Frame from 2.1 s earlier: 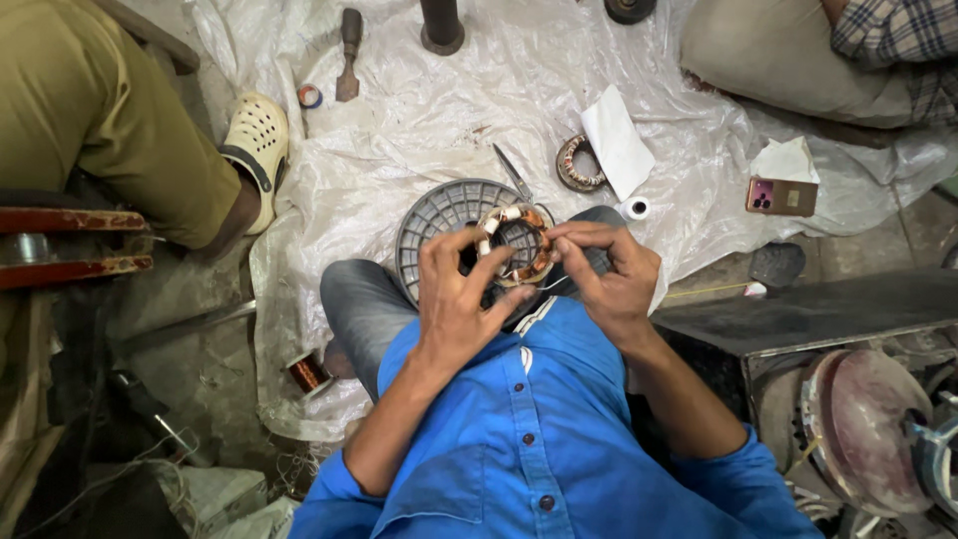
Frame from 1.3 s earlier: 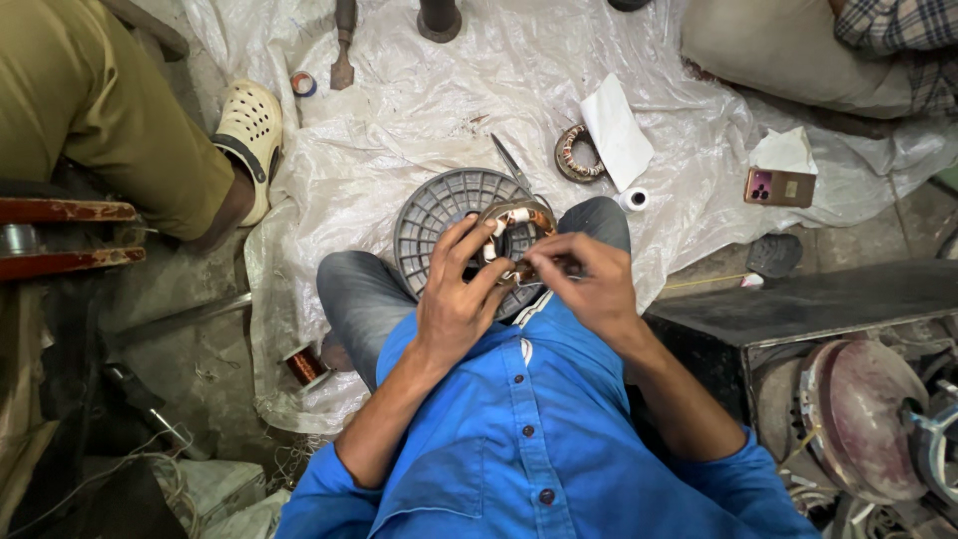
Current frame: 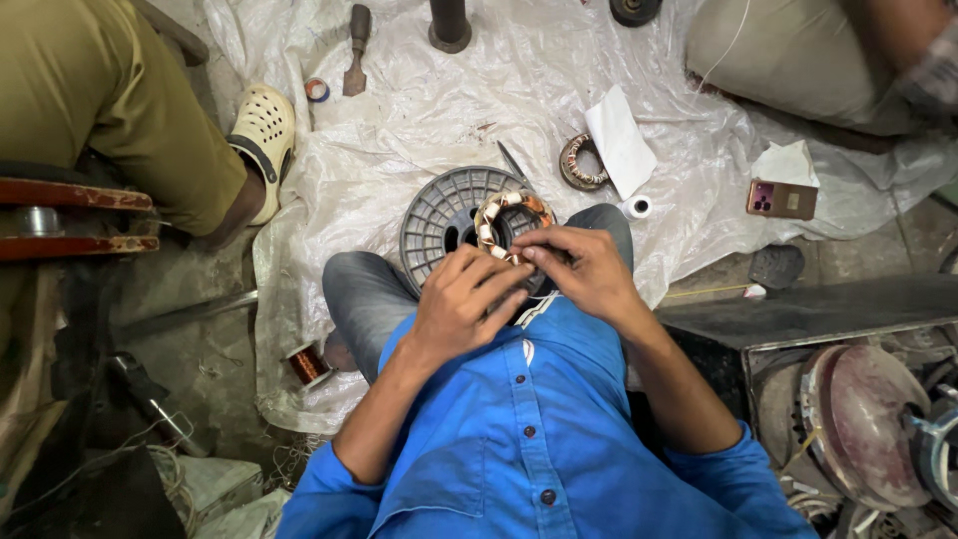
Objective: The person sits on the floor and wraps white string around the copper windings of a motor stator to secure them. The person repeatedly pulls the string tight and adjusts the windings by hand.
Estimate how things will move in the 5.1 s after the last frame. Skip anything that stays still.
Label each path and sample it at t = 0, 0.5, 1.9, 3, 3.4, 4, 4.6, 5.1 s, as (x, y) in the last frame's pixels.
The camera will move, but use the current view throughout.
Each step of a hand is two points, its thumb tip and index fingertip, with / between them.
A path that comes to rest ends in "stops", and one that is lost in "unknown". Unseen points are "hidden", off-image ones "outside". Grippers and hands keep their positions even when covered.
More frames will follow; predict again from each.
white string: (527, 277) (528, 298) (536, 293) (551, 299) (523, 299) (579, 330) (533, 290) (544, 317)
left hand: (520, 297)/(524, 275) (554, 480)/(564, 468) (513, 262)/(517, 249) (514, 274)/(515, 256) (509, 273)/(511, 251) (525, 314)/(534, 303) (537, 323)/(536, 310) (519, 291)/(518, 277)
right hand: (529, 251)/(518, 238) (541, 281)/(525, 270) (559, 325)/(555, 317) (573, 351)/(562, 334) (542, 387)/(548, 381) (738, 390)/(704, 390) (547, 321)/(537, 311) (552, 287)/(553, 279)

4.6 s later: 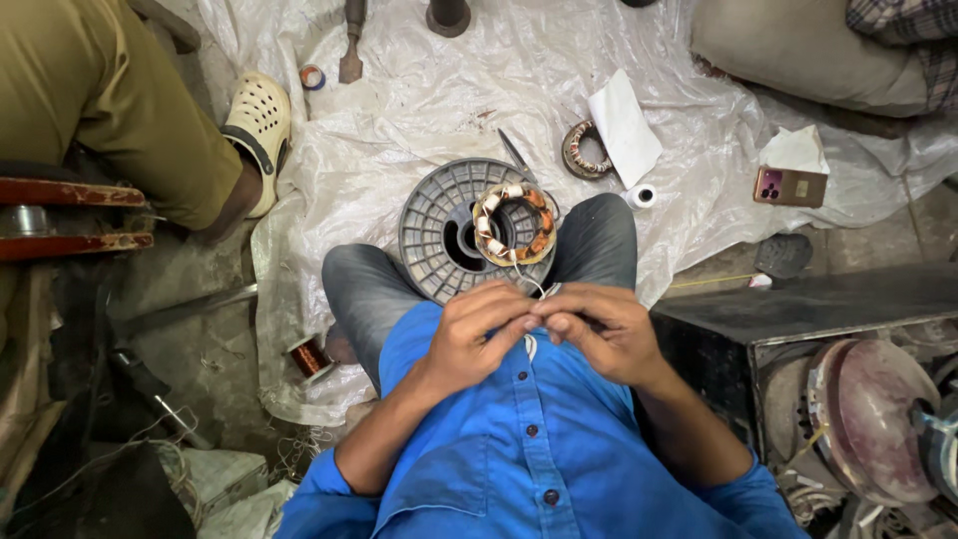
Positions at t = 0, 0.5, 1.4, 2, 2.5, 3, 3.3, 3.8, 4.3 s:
white string: (534, 286) (545, 314) (548, 297) (544, 305) (542, 304) (520, 317) (526, 309) (531, 291) (532, 248)
left hand: (538, 320)/(537, 307) (520, 287)/(519, 272) (506, 275)/(499, 247) (510, 273)/(500, 240) (513, 301)/(523, 293) (497, 507)/(507, 494) (507, 345)/(511, 341) (520, 275)/(515, 251) (520, 276)/(516, 252)
right hand: (549, 317)/(538, 308) (554, 283)/(555, 275) (559, 235)/(553, 231) (529, 253)/(526, 242) (527, 255)/(522, 230) (522, 322)/(513, 308) (528, 315)/(530, 306) (542, 317)/(539, 307) (552, 218)/(543, 213)

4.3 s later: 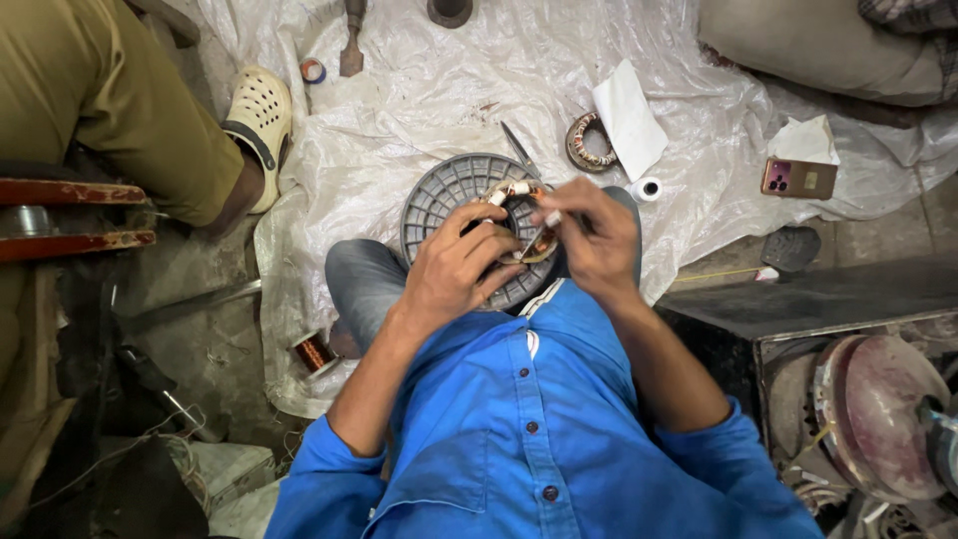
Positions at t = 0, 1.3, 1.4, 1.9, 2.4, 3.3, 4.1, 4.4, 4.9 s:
white string: (533, 241) (581, 261) (554, 276) (534, 268) (536, 274) (536, 270) (520, 292) (521, 309) (532, 274)
left hand: (521, 269)/(516, 245) (522, 272)/(515, 244) (519, 274)/(508, 237) (521, 280)/(516, 274) (514, 273)/(500, 235) (515, 272)/(509, 259) (535, 490)/(529, 469) (523, 491)/(524, 473) (518, 316)/(512, 289)
right hand: (554, 210)/(545, 204) (663, 241)/(656, 226) (603, 256)/(599, 245) (553, 283)/(560, 269) (550, 243)/(555, 238) (532, 249)/(532, 234) (533, 239)/(532, 229) (524, 290)/(514, 280) (549, 301)/(547, 294)

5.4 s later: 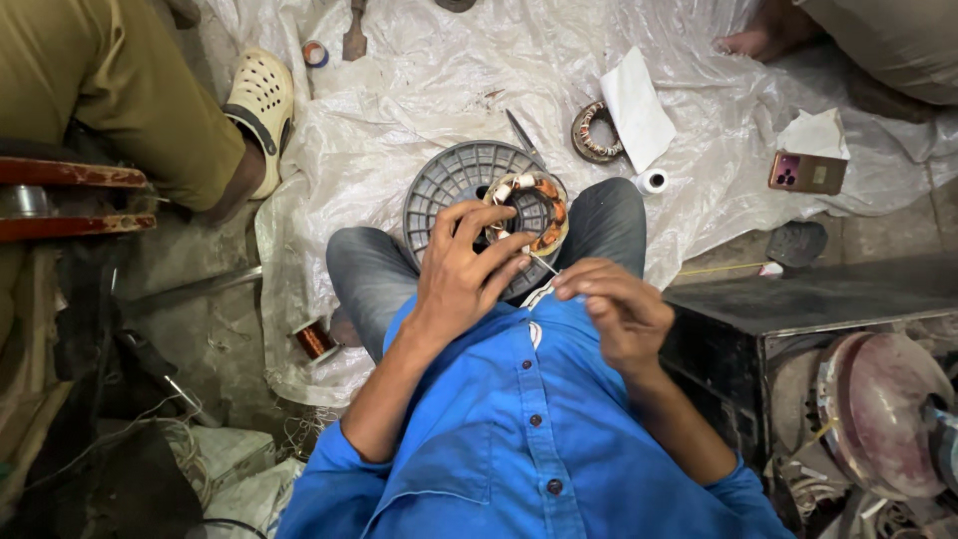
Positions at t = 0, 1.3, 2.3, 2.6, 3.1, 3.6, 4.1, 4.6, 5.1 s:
white string: (545, 265) (551, 259) (545, 270) (545, 270) (542, 289) (525, 278) (531, 298) (531, 290) (526, 244)
left hand: (525, 263)/(526, 239) (536, 261)/(534, 242) (524, 274)/(519, 245) (529, 271)/(526, 247) (529, 333)/(523, 324) (540, 411)/(537, 402) (560, 406)/(559, 389) (563, 386)/(559, 371) (564, 382)/(557, 366)
right hand: (587, 298)/(578, 288) (569, 256)/(579, 249) (551, 250)/(554, 239) (539, 255)/(540, 238) (549, 259)/(548, 234) (552, 240)/(553, 229) (519, 256)/(527, 243) (530, 247)/(542, 245) (527, 254)/(539, 249)

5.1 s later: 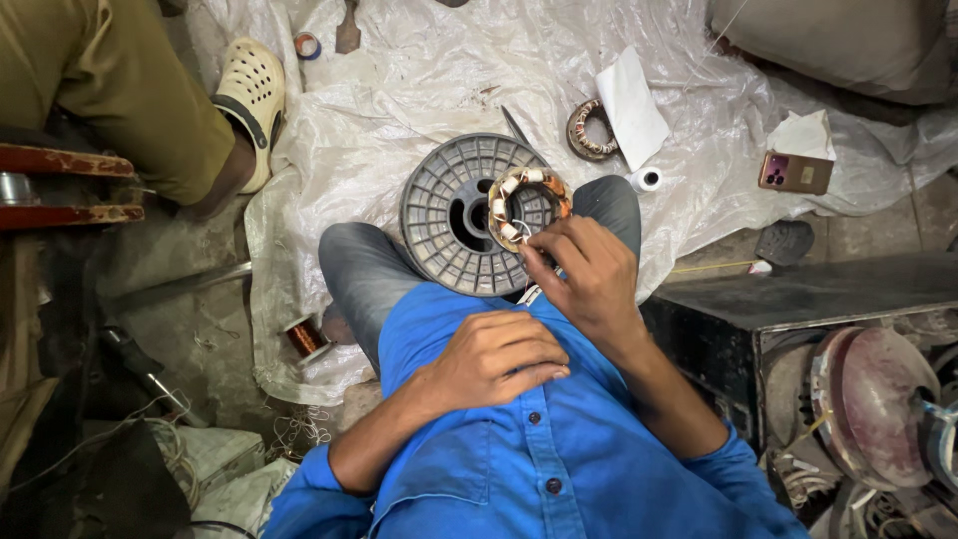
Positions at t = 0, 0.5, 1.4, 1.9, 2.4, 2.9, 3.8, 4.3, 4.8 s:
white string: (524, 237) (524, 232) (533, 279) (530, 276) (529, 279) (529, 279) (536, 273) (535, 268) (540, 281)
left hand: (563, 376)/(556, 360) (563, 370)/(559, 355) (542, 392)/(539, 383) (540, 383)/(537, 377) (541, 390)/(537, 387) (556, 400)/(551, 391) (521, 284)/(527, 262) (538, 311)/(535, 301) (539, 358)/(531, 346)
right hand: (525, 248)/(537, 242) (531, 233)/(548, 233) (538, 251)/(542, 236) (537, 247)/(538, 235) (537, 246)/(540, 231) (526, 246)/(531, 231) (559, 304)/(554, 298) (577, 289)/(565, 281) (573, 299)/(565, 288)

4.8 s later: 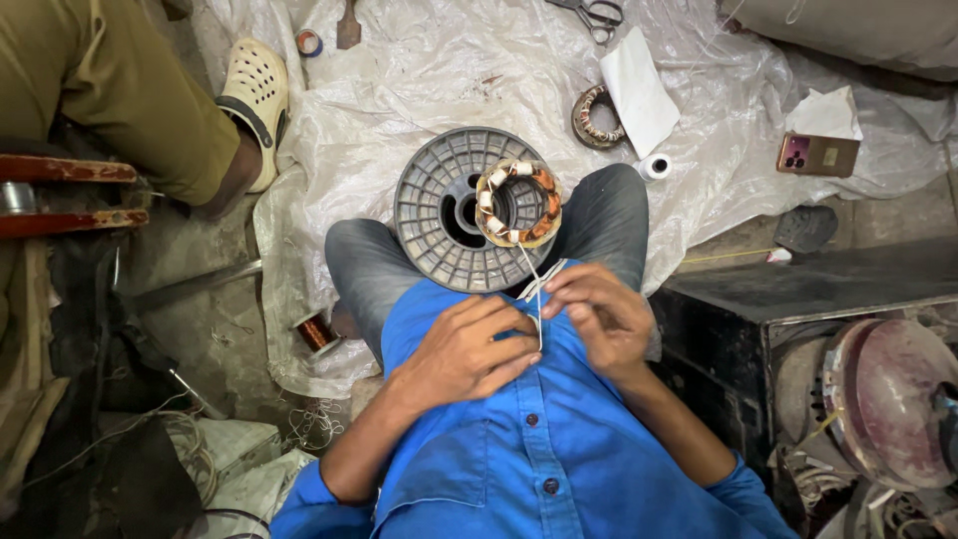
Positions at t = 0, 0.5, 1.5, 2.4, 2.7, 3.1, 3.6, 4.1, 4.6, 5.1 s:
white string: (536, 284) (535, 287) (535, 258) (532, 258) (535, 264) (534, 257) (527, 236) (514, 259) (521, 279) (532, 257)
left hand: (535, 363)/(527, 351) (530, 366)/(512, 347) (523, 267)/(518, 235) (513, 262)/(507, 221) (511, 266)/(516, 255) (513, 302)/(507, 295) (517, 349)/(513, 340) (532, 390)/(525, 384) (537, 385)/(535, 377) (510, 266)/(514, 251)
right hand: (570, 303)/(561, 291) (580, 310)/(572, 296) (554, 257)/(564, 249) (535, 224)/(535, 213) (524, 235)/(525, 220) (543, 251)/(543, 218) (524, 240)/(524, 217) (535, 226)/(536, 215) (520, 273)/(510, 269) (526, 291)/(520, 286)

